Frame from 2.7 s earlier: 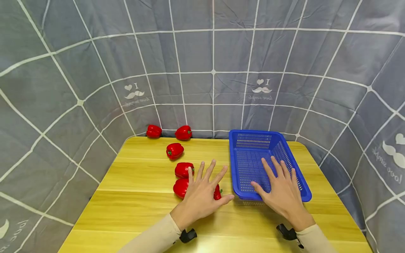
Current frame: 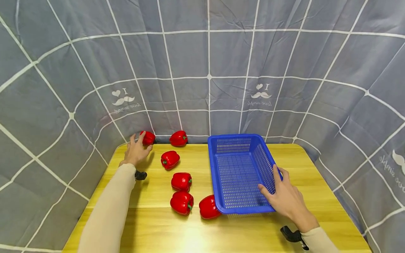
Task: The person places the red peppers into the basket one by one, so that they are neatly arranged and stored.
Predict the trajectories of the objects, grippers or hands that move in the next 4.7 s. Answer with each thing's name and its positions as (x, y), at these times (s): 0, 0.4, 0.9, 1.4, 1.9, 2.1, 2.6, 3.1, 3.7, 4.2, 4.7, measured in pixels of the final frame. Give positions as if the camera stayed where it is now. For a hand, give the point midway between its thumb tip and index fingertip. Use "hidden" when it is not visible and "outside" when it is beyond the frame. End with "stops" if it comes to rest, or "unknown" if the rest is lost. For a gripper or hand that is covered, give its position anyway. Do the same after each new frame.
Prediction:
red bell pepper: (148, 138) (148, 138) (147, 139) (146, 139) (148, 139) (147, 142) (146, 147) (146, 147) (159, 143) (182, 141) (206, 141)
left hand: (145, 139) (147, 138) (146, 143) (144, 139) (145, 141) (144, 141) (142, 145) (141, 145) (157, 141) (180, 138) (204, 138)

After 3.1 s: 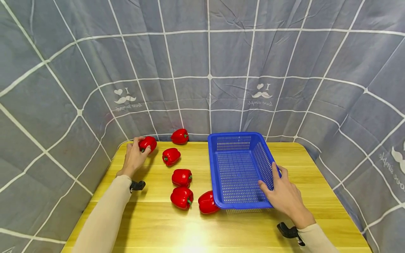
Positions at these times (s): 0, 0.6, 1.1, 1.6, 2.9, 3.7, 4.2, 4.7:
red bell pepper: (148, 144) (160, 141) (182, 139) (205, 139) (242, 144) (248, 149) stops
left hand: (143, 142) (158, 138) (180, 136) (204, 136) (243, 140) (244, 145) (238, 139) (220, 139)

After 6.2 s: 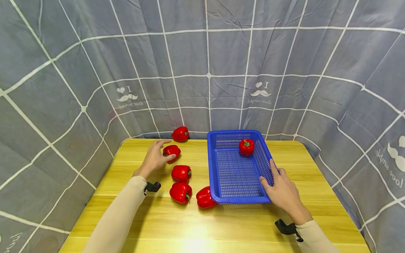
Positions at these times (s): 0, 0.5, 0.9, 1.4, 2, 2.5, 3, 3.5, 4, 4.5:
red bell pepper: (171, 153) (171, 153) (171, 153) (171, 153) (171, 153) (171, 153) (172, 150) (175, 146) (180, 143) (187, 141)
left hand: (170, 148) (168, 151) (168, 152) (168, 152) (169, 152) (169, 152) (170, 149) (174, 146) (178, 143) (186, 140)

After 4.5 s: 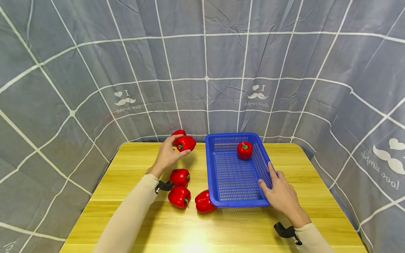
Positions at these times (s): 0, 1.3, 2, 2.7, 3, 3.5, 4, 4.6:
red bell pepper: (185, 144) (208, 138) (216, 137) (224, 140) (226, 141) (228, 144) (229, 147) (229, 150)
left hand: (184, 143) (207, 137) (215, 136) (223, 138) (226, 140) (228, 144) stops

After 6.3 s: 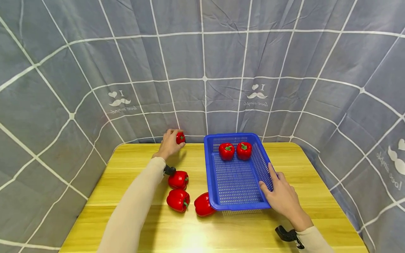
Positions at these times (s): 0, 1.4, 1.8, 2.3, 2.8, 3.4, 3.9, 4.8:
red bell pepper: (179, 138) (180, 142) (180, 144) (180, 146) (179, 147) stops
left hand: (181, 137) (179, 141) (179, 142) (179, 145) (179, 146) stops

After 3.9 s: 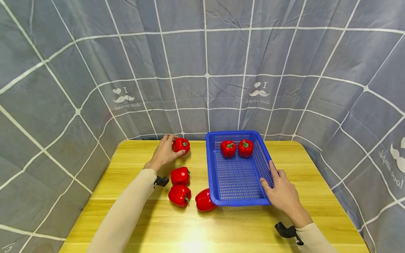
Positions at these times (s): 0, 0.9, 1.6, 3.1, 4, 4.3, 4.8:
red bell pepper: (181, 146) (182, 146) (190, 145) (218, 144) (239, 151) (242, 153) (247, 158)
left hand: (179, 144) (179, 145) (186, 144) (214, 143) (235, 150) (239, 151) (243, 155)

